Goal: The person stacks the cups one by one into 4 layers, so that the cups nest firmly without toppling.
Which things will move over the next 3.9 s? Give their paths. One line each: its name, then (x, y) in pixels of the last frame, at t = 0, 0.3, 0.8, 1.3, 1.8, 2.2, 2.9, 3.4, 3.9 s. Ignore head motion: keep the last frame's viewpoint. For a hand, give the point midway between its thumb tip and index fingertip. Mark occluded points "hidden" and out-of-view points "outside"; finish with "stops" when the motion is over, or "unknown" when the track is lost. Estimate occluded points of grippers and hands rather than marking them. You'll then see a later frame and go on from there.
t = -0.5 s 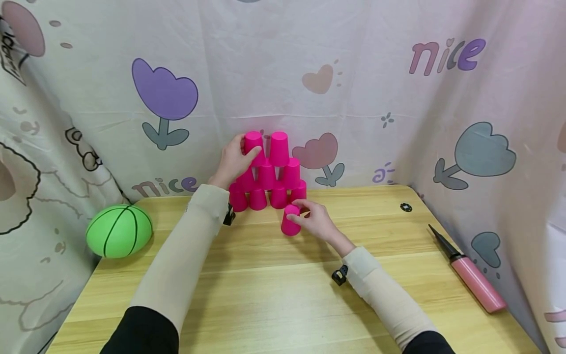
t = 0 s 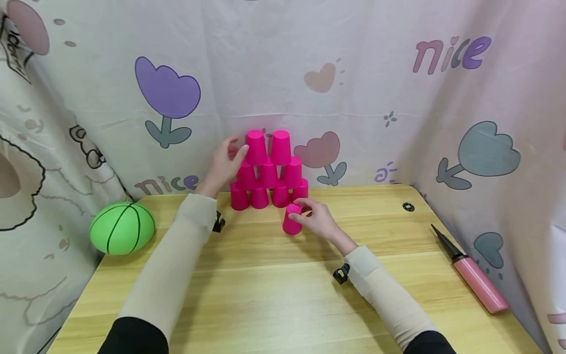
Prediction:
pink plastic cup: (292, 220) (292, 221) (292, 220) (292, 220) (291, 218) (290, 184) (274, 120) (269, 115) (267, 116)
left hand: (235, 143) (223, 169) (229, 182) stops
right hand: (285, 211) (285, 211) (284, 212) (286, 211) (286, 214) (283, 183) (266, 117) (260, 112) (259, 110)

